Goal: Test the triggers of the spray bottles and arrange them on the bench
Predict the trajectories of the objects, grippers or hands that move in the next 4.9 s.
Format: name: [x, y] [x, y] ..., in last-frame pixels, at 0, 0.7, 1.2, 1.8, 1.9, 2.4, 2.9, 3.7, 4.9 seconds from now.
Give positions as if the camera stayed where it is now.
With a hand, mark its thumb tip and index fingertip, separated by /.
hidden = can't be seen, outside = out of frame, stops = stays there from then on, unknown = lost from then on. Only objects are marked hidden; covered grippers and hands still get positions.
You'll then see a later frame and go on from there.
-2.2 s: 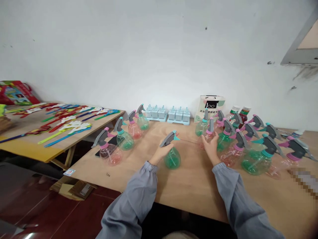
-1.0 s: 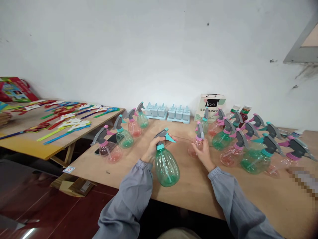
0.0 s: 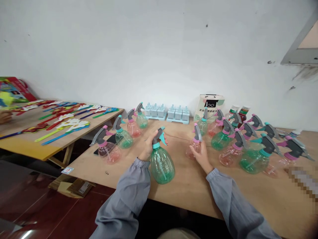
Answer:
green spray bottle with teal trigger: [161, 161] [155, 141] [154, 128] [155, 116] stops
pink spray bottle with pink trigger: [195, 144] [195, 144] [193, 146] [190, 148] [190, 149] [175, 150] [170, 161] [165, 159] [162, 149]
pale green spray bottle with teal trigger: [203, 123] [203, 123] [203, 123] [203, 123] [203, 123] [203, 123] [200, 124] [192, 138] [190, 141]
left hand: [159, 130]/[165, 138] [161, 133]/[157, 128] [157, 133]/[149, 127] [157, 119]/[148, 117] [157, 118]/[149, 116] [184, 141]/[179, 133] [167, 138]/[169, 138] [165, 133]/[166, 138] [163, 129]/[162, 135]
right hand: [191, 146]/[195, 141] [191, 146]/[195, 140] [189, 148]/[192, 143] [186, 152]/[188, 145] [186, 152]/[188, 145] [179, 152]/[184, 139] [195, 124]/[206, 122] [188, 143]/[196, 134] [187, 145]/[193, 136]

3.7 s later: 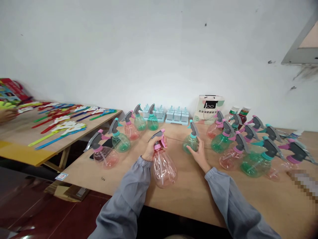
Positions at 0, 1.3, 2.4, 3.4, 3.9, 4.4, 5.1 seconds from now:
pink spray bottle with pink trigger: [163, 165] [161, 153] [147, 128] stops
pale green spray bottle with teal trigger: [191, 141] [189, 144] [189, 144] [175, 154] [173, 158] [170, 161] [166, 159]
pink spray bottle with pink trigger: [232, 155] [232, 155] [232, 155] [233, 155] [200, 150] [196, 146] [194, 145]
left hand: [163, 137]/[164, 142] [161, 132]/[160, 138] [150, 117]/[136, 112] [181, 146]/[178, 135] [175, 138]/[174, 135] [173, 138]/[172, 139] [169, 134]/[170, 139]
right hand: [188, 146]/[196, 136] [186, 148]/[193, 139] [186, 149]/[193, 140] [233, 149]/[251, 148] [195, 149]/[201, 144] [191, 146]/[197, 142] [189, 149]/[196, 140]

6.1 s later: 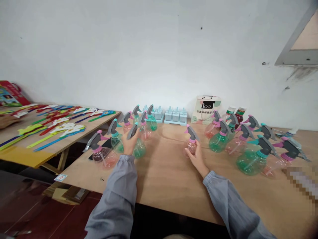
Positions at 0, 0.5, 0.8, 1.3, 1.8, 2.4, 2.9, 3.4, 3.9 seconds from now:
pink spray bottle with pink trigger: [191, 145] [191, 145] [191, 145] [183, 151] [173, 156] [171, 158] [168, 159] [170, 155] [170, 157]
green spray bottle with pink trigger: [219, 139] [219, 139] [219, 139] [219, 139] [219, 139] [199, 145] [195, 146] stops
right hand: [186, 149]/[192, 140] [186, 149]/[192, 140] [186, 150]/[192, 140] [177, 160]/[183, 146] [213, 139]/[229, 136] [194, 149]/[205, 140] [190, 152]/[200, 142] stops

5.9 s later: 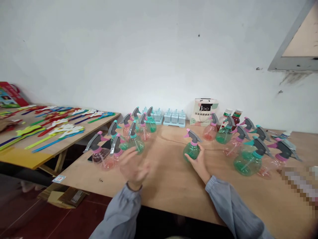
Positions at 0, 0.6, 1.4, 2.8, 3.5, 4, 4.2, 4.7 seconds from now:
green spray bottle with pink trigger: [191, 149] [183, 155] [174, 163] [171, 161] [167, 148] [165, 146] [164, 144] [165, 124]
pink spray bottle with pink trigger: [210, 130] [210, 130] [202, 134] [195, 143] [195, 143] [195, 144] [194, 144] [192, 146]
left hand: [151, 156]/[143, 145] [191, 154]/[177, 136] [174, 141]/[175, 138] [172, 136]/[175, 140] [176, 135]/[175, 135] [173, 144]/[159, 129] [168, 149]/[159, 141] [169, 128]/[161, 122]
right hand: [186, 154]/[197, 144] [201, 142]/[204, 136] [197, 135]/[208, 130] [190, 148]/[199, 138] [190, 148]/[199, 138] [190, 148]/[199, 138] [189, 150]/[198, 139] [188, 153]/[196, 142]

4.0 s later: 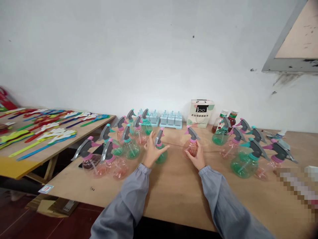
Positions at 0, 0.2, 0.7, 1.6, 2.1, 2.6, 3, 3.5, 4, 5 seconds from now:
green spray bottle with pink trigger: [160, 149] [159, 148] [160, 126] stops
pink spray bottle with pink trigger: [191, 146] [190, 146] [188, 149] [176, 156] [169, 159] [168, 164] [168, 164] [168, 165] [173, 162] [155, 136]
green spray bottle with teal trigger: [246, 162] [246, 162] [246, 162] [246, 162] [227, 162] [191, 149] stops
left hand: [168, 147]/[154, 132] [164, 152]/[155, 144] [165, 130]/[157, 123] [180, 148]/[177, 136] [170, 142]/[170, 137] [169, 140]/[169, 144] unknown
right hand: [187, 151]/[195, 140] [185, 152]/[194, 141] [184, 155]/[193, 144] [217, 160]/[220, 152] [225, 159]/[232, 156] [189, 147]/[194, 142] [189, 148]/[194, 142] [190, 148]/[194, 142] [190, 148]/[194, 142] [188, 149]/[194, 145]

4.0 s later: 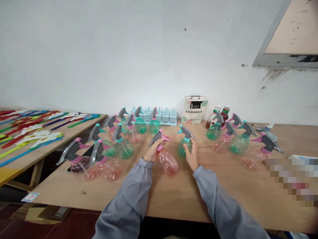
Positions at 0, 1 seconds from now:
pink spray bottle with pink trigger: [167, 159] [149, 135]
left hand: [165, 137]/[166, 137] [152, 120]/[146, 117]

